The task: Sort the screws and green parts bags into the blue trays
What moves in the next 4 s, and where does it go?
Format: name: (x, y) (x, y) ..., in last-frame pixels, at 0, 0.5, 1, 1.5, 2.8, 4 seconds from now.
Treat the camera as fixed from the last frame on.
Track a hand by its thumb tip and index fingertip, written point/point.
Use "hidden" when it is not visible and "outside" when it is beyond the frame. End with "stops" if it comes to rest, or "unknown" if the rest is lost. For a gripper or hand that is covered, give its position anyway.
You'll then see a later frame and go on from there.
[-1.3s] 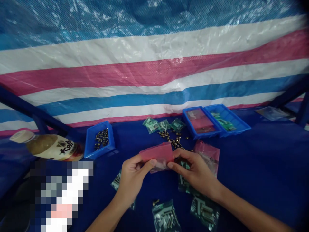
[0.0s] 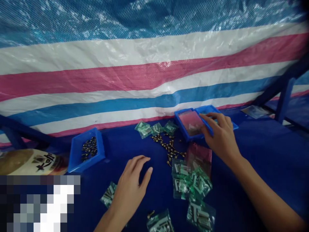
green parts bag: (161, 223) (161, 223) (162, 206) (161, 186) (160, 180) (205, 118)
small black and brass screw: (151, 213) (151, 213) hidden hidden hidden (155, 187)
left hand: (149, 168)/(150, 159) (161, 190)/(156, 186) (165, 211)/(158, 199) (162, 185)/(156, 185) (160, 182)/(159, 185) (161, 192)/(154, 191)
right hand: (201, 126)/(199, 115) (188, 138)/(186, 126) (184, 147)/(180, 136) (166, 188)/(166, 180) (165, 177)/(168, 181) (206, 131)/(203, 131)

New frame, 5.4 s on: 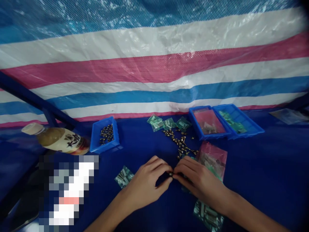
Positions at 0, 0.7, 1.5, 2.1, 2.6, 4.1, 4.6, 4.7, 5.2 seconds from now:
small black and brass screw: (171, 173) (170, 172) (172, 179) (172, 181) (172, 182) hidden hidden hidden hidden
green parts bag: (124, 177) (124, 177) (124, 177) (124, 177) (124, 177) (164, 160) (212, 128) (245, 114) (236, 121)
left hand: (170, 176)/(174, 174) (171, 176)/(171, 175) (170, 179)/(176, 179) (172, 183)/(175, 182) (172, 183)/(172, 185) (158, 160)/(154, 165) (156, 169)/(150, 165) (151, 174)/(145, 168) (138, 186)/(138, 177)
right hand: (176, 176)/(175, 178) (179, 176)/(172, 176) (177, 181)/(176, 184) (176, 185)/(177, 188) (178, 184)/(178, 190) (176, 175)/(172, 160) (216, 134)/(216, 130) (241, 122)/(244, 116) (263, 116)/(256, 120)

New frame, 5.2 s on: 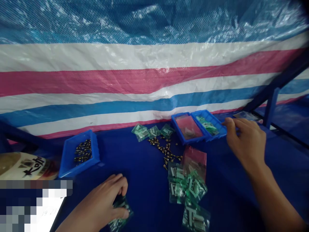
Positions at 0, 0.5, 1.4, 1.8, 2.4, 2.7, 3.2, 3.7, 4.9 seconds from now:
pink parts bag: (195, 163) (195, 163) (195, 163) (195, 163) (195, 163) (195, 163) (195, 163) (195, 163) (189, 165)
green parts bag: (121, 215) (135, 192) (158, 187) (154, 177) (174, 148) (213, 123) (211, 127) stops
green parts bag: (196, 218) (196, 218) (196, 218) (196, 218) (196, 218) (196, 218) (196, 218) (196, 218) (172, 222)
bunch of green parts bags: (187, 183) (187, 183) (187, 183) (187, 183) (187, 183) (187, 183) (187, 183) (187, 183) (171, 178)
left hand: (122, 210)/(122, 199) (141, 183)/(140, 182) (156, 187)/(156, 183) (147, 181)/(154, 185) (149, 180)/(151, 164) (148, 179)/(151, 164) (151, 181)/(157, 170) (151, 182)/(157, 174) outside/(186, 226)
right hand: (226, 121)/(223, 124) (176, 165)/(173, 165) (164, 181)/(166, 184) (166, 179)/(161, 183) (184, 150)/(183, 143) (220, 122)/(220, 116) (213, 127)/(211, 122) (212, 128)/(212, 134) (184, 173)/(190, 169)

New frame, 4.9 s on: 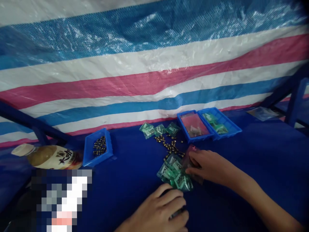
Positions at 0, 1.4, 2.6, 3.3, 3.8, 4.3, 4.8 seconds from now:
pink parts bag: (192, 161) (188, 165) (163, 180) (163, 185) (191, 175) (185, 123) (184, 120)
green parts bag: (176, 211) hidden (129, 168) stops
bunch of green parts bags: (175, 173) (164, 172) stops
left hand: (188, 228)/(188, 215) (150, 165)/(153, 159) (166, 181)/(163, 177) (159, 173)/(159, 173) (158, 168)/(163, 175) (161, 176)/(166, 179) (159, 174)/(163, 174)
right hand: (188, 169)/(195, 165) (195, 160)/(202, 159) (172, 171)/(178, 177) (181, 181)/(171, 181) (208, 169)/(204, 167) (199, 128)/(192, 124) (195, 131)/(189, 125)

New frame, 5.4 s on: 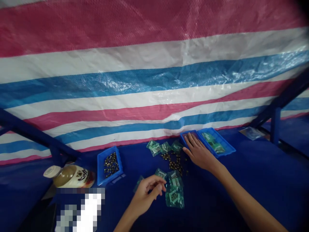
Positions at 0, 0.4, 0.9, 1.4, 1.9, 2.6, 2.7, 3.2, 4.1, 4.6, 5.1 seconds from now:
green parts bag: (139, 184) (139, 184) (139, 184) (139, 184) (139, 184) (139, 184) (139, 184) (139, 184) (146, 179) (167, 192) (219, 145)
small black and brass screw: (187, 172) (187, 172) (187, 172) (185, 172) (170, 176) (168, 187) (163, 183) hidden hidden hidden hidden
left hand: (162, 184)/(166, 183) (159, 182)/(163, 182) (146, 170)/(147, 163) (149, 171)/(151, 169) (162, 181)/(164, 181) (169, 190)/(168, 189) (162, 183)/(163, 182) (121, 163)/(116, 158) (153, 183)/(151, 180) (171, 198)/(166, 185) (156, 179)/(157, 176)
right hand: (183, 149)/(183, 136) (184, 147)/(184, 137) (209, 146)/(203, 140) (187, 172)/(187, 173) (178, 180)/(170, 177) (174, 191)/(170, 190) (174, 190)/(169, 187) (177, 184)/(173, 182) (175, 185)/(172, 182) (172, 193)/(172, 191) (226, 145)/(218, 142)

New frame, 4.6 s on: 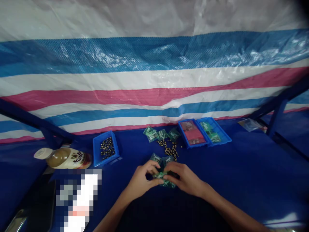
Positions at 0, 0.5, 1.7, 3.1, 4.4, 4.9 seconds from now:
green parts bag: (160, 175) (217, 135) (209, 131) hidden hidden hidden
green parts bag: (155, 159) (155, 159) (155, 161) (160, 177) (213, 135) (210, 131)
left hand: (164, 181)/(160, 169) (151, 164)/(152, 161) (155, 168)/(156, 157) (157, 172)/(157, 180) (154, 165)/(155, 158) (154, 166)/(156, 159)
right hand: (166, 176)/(166, 174) (224, 135)/(216, 132) (213, 134)/(210, 130) (168, 178)/(164, 179) (218, 134)/(217, 131) (210, 135)/(209, 131)

